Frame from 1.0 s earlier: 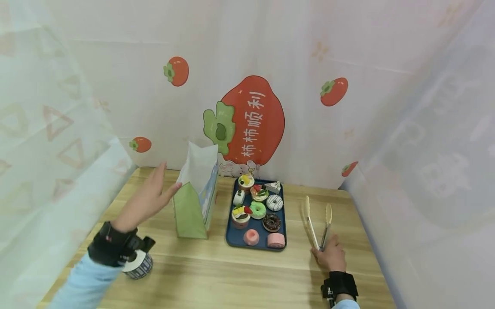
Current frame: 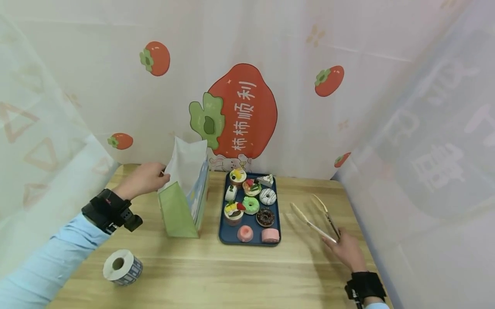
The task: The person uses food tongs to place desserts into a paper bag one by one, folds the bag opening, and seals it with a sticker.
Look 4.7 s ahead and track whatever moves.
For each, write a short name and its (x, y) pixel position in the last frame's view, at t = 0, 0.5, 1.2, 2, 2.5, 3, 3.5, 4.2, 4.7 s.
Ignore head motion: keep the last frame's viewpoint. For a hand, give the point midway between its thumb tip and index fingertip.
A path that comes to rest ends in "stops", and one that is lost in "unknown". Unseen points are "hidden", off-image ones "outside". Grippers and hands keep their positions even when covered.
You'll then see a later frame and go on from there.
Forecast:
green and white paper bag: (184, 190) (182, 189) (178, 191) (178, 192) (178, 194) (173, 197) (173, 201) (171, 203) (171, 207)
food tongs with cream tips: (319, 221) (310, 238) (299, 240) (304, 228) (280, 187) (230, 174) (202, 178) (188, 179) (183, 191)
pink roll cake: (270, 235) (270, 235) (270, 235) (270, 215) (242, 175) (199, 173) (184, 187) hidden hidden
left hand: (162, 180) (155, 179) (156, 181) (155, 183) (156, 184) (157, 184) (171, 190) (163, 188) (160, 187)
right hand: (328, 236) (324, 247) (312, 246) (319, 235) (297, 194) (248, 174) (216, 176) (196, 175) (186, 194)

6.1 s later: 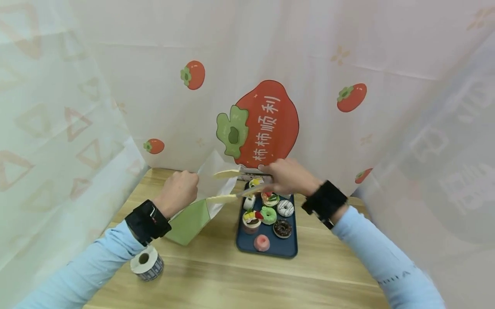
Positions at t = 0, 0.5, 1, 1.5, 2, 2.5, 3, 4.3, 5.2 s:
food tongs with cream tips: (244, 185) (294, 209) (308, 232) (306, 238) (304, 237) (308, 236) (313, 216) (239, 175) (215, 188)
chocolate donut: (282, 228) (282, 228) (282, 228) (282, 228) (282, 229) (286, 226) (285, 199) (214, 179) (205, 195)
right hand: (259, 188) (310, 217) (323, 241) (321, 253) (317, 250) (322, 248) (328, 229) (254, 178) (221, 183)

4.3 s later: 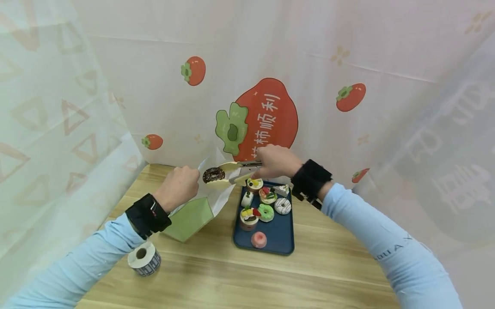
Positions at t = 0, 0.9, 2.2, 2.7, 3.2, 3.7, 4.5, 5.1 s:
food tongs with cream tips: (238, 172) (214, 184) (215, 189) (240, 173) (289, 185) (294, 222) (284, 244) (284, 244)
chocolate donut: (213, 175) (204, 191) stops
right hand: (252, 175) (220, 180) (219, 183) (252, 175) (304, 199) (308, 232) (296, 255) (295, 254)

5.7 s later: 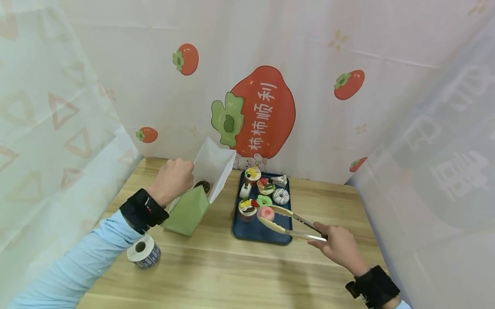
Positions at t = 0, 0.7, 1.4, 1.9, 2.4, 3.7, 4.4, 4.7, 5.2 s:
food tongs with cream tips: (292, 225) (284, 188) (232, 165) (219, 166) (211, 164) (208, 178) (252, 167) (274, 185) (277, 216)
small round pink dessert: (266, 214) (250, 176) (210, 169) (203, 174) hidden hidden hidden hidden hidden
left hand: (180, 175) (180, 176) (182, 177) (181, 177) (188, 177) (188, 185) stops
right hand: (308, 235) (300, 200) (245, 169) (227, 164) (219, 165) (214, 180) (265, 177) (291, 199) (293, 229)

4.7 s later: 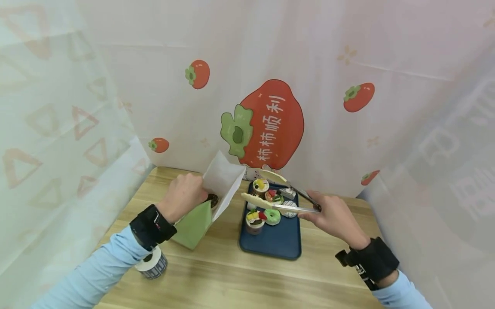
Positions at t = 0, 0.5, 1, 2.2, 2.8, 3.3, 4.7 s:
green and white paper bag: (208, 201) (208, 199) (209, 199) (209, 201) (205, 203) (204, 208) (207, 216)
food tongs with cream tips: (282, 196) (285, 227) (276, 229) (290, 217) (277, 186) (252, 181) (216, 202)
fruit-topped cupcake: (255, 221) (255, 221) (255, 221) (269, 204) (249, 172) (224, 180) hidden
right hand: (299, 211) (300, 242) (288, 238) (304, 228) (293, 198) (266, 183) (220, 202)

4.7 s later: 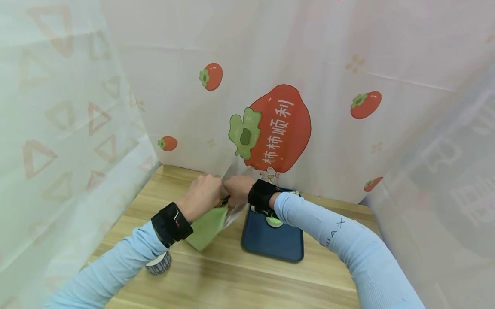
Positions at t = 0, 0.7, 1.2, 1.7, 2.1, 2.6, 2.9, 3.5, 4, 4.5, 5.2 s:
green and white paper bag: (216, 213) (215, 213) (215, 210) (218, 205) stops
food tongs with cream tips: (224, 200) (225, 201) (243, 192) (281, 184) (310, 204) (314, 217) (312, 216) (310, 215) (312, 215) (322, 218) (309, 200)
white striped donut: (294, 211) (294, 211) (294, 211) (294, 211) (294, 211) (294, 211) (294, 211) (294, 211) (295, 211) (299, 209) (279, 185)
left hand: (211, 195) (211, 195) (208, 194) (206, 192) (202, 188) (201, 186) (200, 188) (207, 194) stops
right hand: (229, 201) (226, 206) (257, 197) (298, 195) (324, 220) (327, 231) (326, 227) (323, 221) (323, 222) (336, 228) (326, 209)

